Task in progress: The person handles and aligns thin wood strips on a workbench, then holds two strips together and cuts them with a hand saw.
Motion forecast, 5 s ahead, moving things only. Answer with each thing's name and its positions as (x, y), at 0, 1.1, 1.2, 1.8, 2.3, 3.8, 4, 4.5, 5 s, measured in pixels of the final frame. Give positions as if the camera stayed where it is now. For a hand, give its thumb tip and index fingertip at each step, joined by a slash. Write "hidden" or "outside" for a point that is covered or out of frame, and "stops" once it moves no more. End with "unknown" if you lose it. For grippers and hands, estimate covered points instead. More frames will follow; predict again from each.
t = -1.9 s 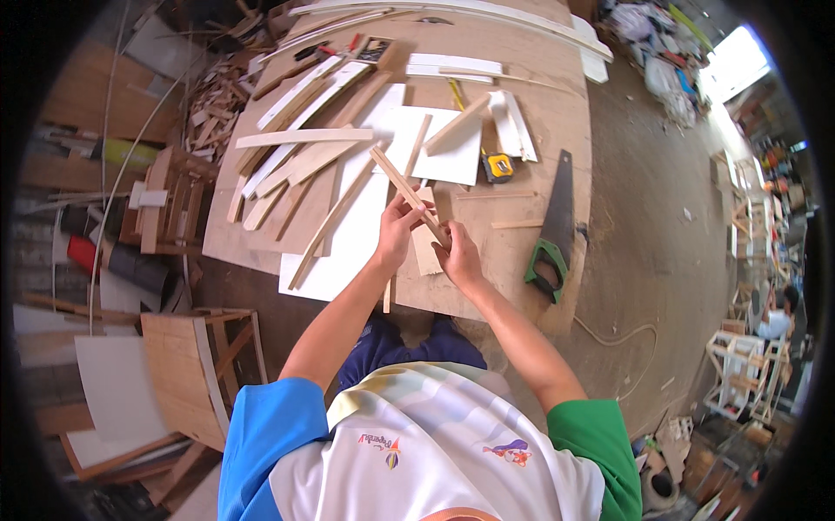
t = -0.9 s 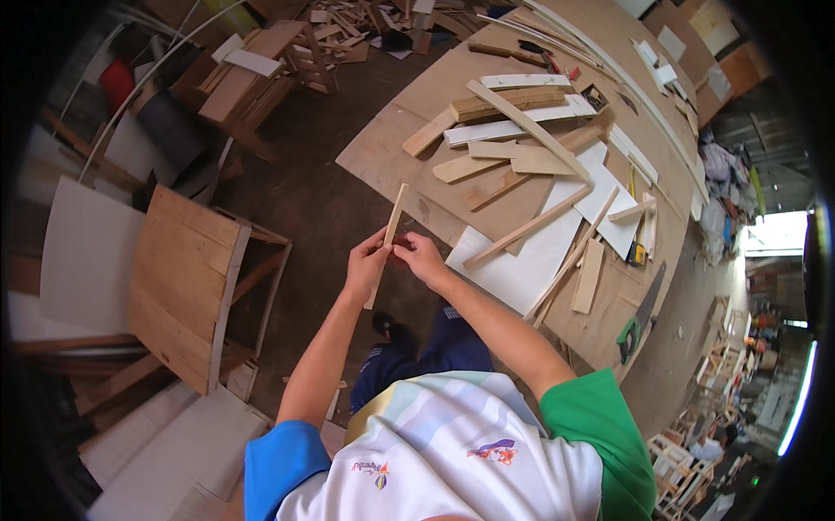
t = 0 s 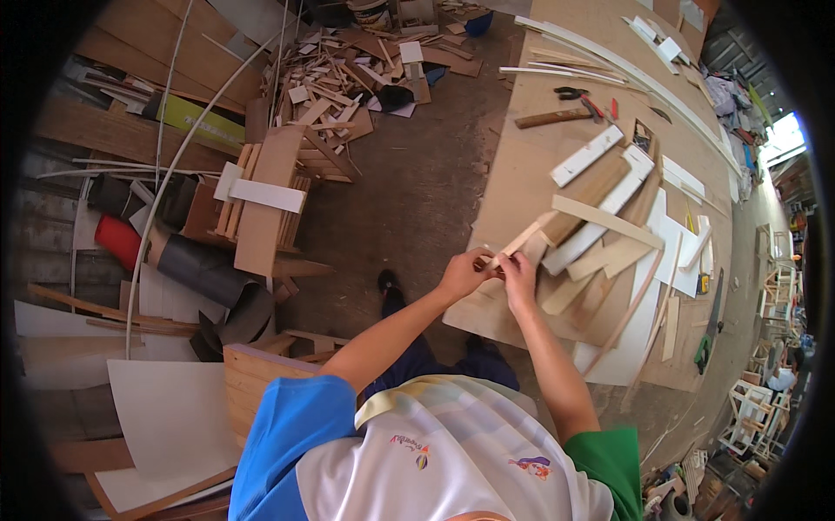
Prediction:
thin wood strip with a white face: (513, 246) (507, 141) (511, 140) (576, 67) (579, 86) (575, 85) (575, 85) (580, 85) (582, 90)
thin white-faced wood strip: (561, 73) (561, 73) (561, 73) (561, 73) (561, 73) (561, 73) (561, 73) (561, 73) (593, 92)
left hand: (494, 273)/(490, 256) (486, 126)/(492, 125) (488, 120)/(494, 120) (529, 69)/(536, 64) (536, 75)/(546, 71) (524, 69)/(542, 72) stops
right hand: (503, 255)/(499, 257) (513, 134)/(514, 134) (520, 130)/(522, 131) (558, 98)/(567, 102) (535, 80)/(546, 88) (525, 77)/(545, 79) (521, 76)/(544, 77) (526, 77)/(549, 79) (544, 83)/(562, 95)

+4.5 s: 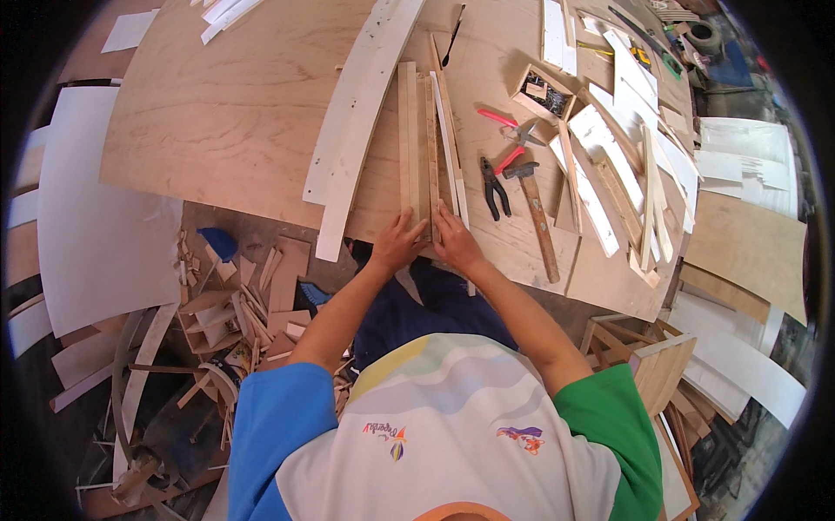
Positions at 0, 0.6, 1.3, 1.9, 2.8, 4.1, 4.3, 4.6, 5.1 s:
thin white-faced wood strip: (446, 145) (450, 140) (464, 144) (464, 148) (464, 148) (461, 143) stops
long wood strip with a white end: (451, 137) (451, 137) (471, 136) stops
left hand: (424, 245)/(426, 220) (425, 244)/(426, 220) (426, 243)/(426, 220) (425, 244)/(425, 220) (421, 244)/(426, 218) (443, 241)/(449, 218) stops
right hand: (437, 244)/(436, 211) (437, 215)/(451, 188) (451, 216)/(455, 187) (448, 215)/(456, 192) (434, 246)/(435, 212) (477, 223)/(481, 210) (480, 220)/(483, 209) stops

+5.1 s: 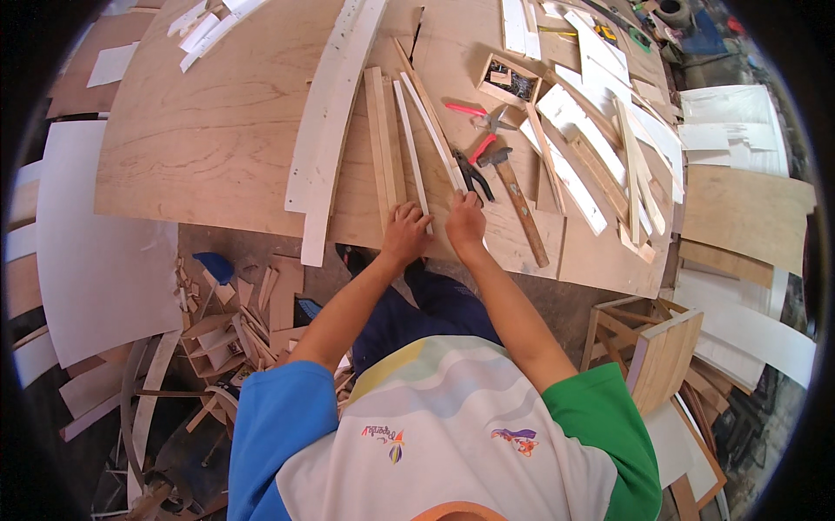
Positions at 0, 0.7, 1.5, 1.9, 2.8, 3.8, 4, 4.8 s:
thin white-faced wood strip: (432, 139) (430, 139) (422, 165) (422, 167) (418, 160) (424, 157) (424, 162) (413, 165)
left hand: (430, 238)/(432, 218) (432, 223)/(432, 214) (435, 227)/(418, 189) (429, 232)/(418, 192) (431, 225)/(417, 192) (431, 209)/(413, 184) (438, 199)/(426, 187) (404, 141)/(413, 144)
right hand: (458, 209)/(461, 197) (453, 205)/(456, 191) (439, 222)/(435, 198) (441, 235)/(438, 206) (440, 251)/(436, 220) (437, 240)/(442, 222) (441, 251)/(440, 233) (445, 266)/(433, 255)

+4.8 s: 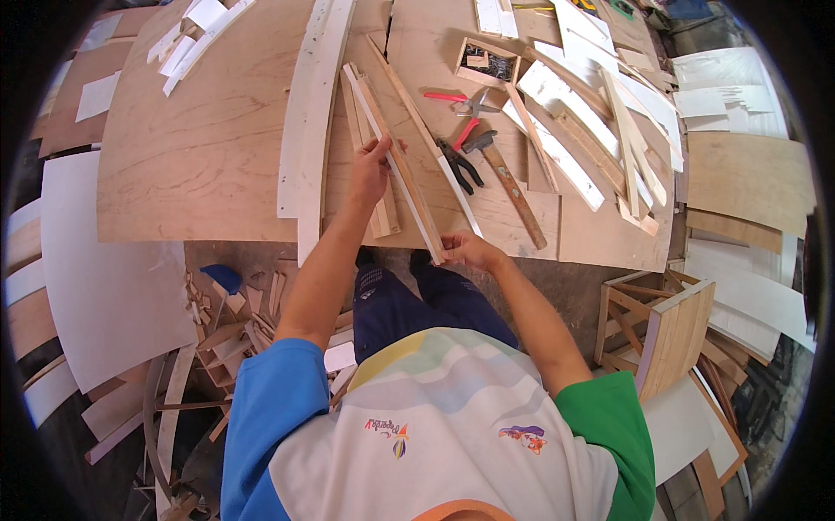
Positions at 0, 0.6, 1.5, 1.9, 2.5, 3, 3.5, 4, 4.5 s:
thin wood strip with a white face: (389, 159) (379, 162) (379, 153) (390, 161) (426, 201) (430, 192) (432, 186) stops
thin white-faced wood strip: (398, 159) (387, 161) (387, 152) (398, 158) (434, 200) (437, 191) (438, 184) stops
left hand: (385, 136)/(395, 138) (367, 133)/(370, 135) (378, 138)/(383, 138) (390, 150)/(394, 152) (426, 187)/(424, 189) (427, 174)/(422, 181) (431, 172)/(419, 175) (433, 173)/(413, 160) (436, 170)/(422, 158)
right hand: (441, 256)/(428, 246) (431, 252)/(426, 238) (433, 248)/(433, 245) (437, 255)/(438, 253) (475, 285)/(475, 280) (473, 270)/(488, 250) (474, 269)/(485, 249) (474, 266)/(485, 246) (472, 265)/(482, 242)

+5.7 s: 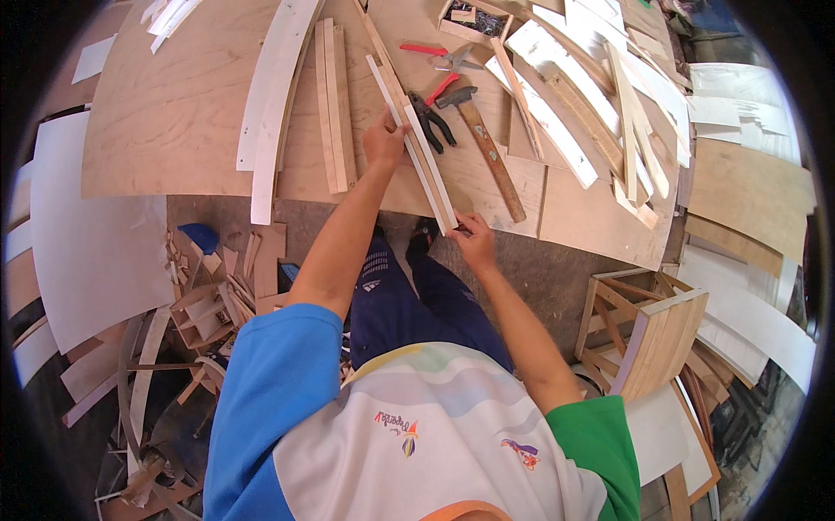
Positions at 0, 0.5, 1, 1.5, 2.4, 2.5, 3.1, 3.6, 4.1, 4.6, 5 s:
thin wood strip with a white face: (406, 141) (400, 132) (394, 121) (388, 116) (388, 112) (388, 113) (387, 113) (387, 112) (386, 114) (388, 121) (388, 127)
thin white-faced wood strip: (414, 141) (406, 132) (400, 122) (395, 117) (394, 113) (395, 114) (395, 114) (395, 113) (394, 115) (396, 123) (394, 126)
long wood strip with a white end: (406, 102) (401, 91) (398, 83) (392, 78) (392, 77) stops
left hand: (410, 127)/(387, 107) (402, 116)/(384, 100) (404, 135)/(392, 113) (406, 213)/(416, 186) (413, 209)/(414, 185) (412, 209)/(414, 185) (412, 210)/(414, 186) (411, 204)/(414, 183) (396, 184)/(405, 177) (399, 73)/(370, 72) (397, 73)/(372, 68)
right hand: (449, 234)/(456, 210) (438, 226)/(444, 203) (425, 211)/(430, 185) (423, 208)/(420, 186) (426, 205)/(418, 186) (426, 206)/(418, 186) (428, 205)/(417, 186) (423, 199)/(419, 185) (411, 205)/(420, 193) (411, 210)/(417, 194) (411, 215)/(416, 194)

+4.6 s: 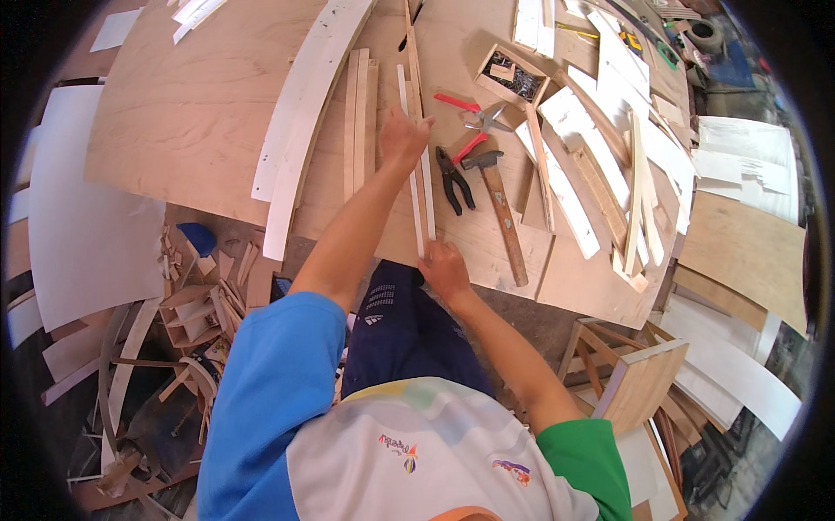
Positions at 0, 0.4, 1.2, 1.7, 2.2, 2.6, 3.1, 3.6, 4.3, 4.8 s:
thin wood strip with a white face: (411, 169) (410, 174) (409, 168) (408, 169) (406, 150) (407, 148) (409, 158) (408, 166) (408, 164) (408, 157)
thin white-faced wood strip: (419, 172) (416, 174) (417, 171) (416, 172) (413, 151) (413, 150) (416, 161) (415, 168) (415, 166) (414, 160)
left hand: (429, 121)/(400, 113) (425, 117)/(402, 108) (425, 114)/(401, 109) (424, 119)/(394, 104) (424, 86)/(398, 58) (421, 81)/(404, 58) (423, 113)/(396, 94) (427, 128)/(399, 115) stops

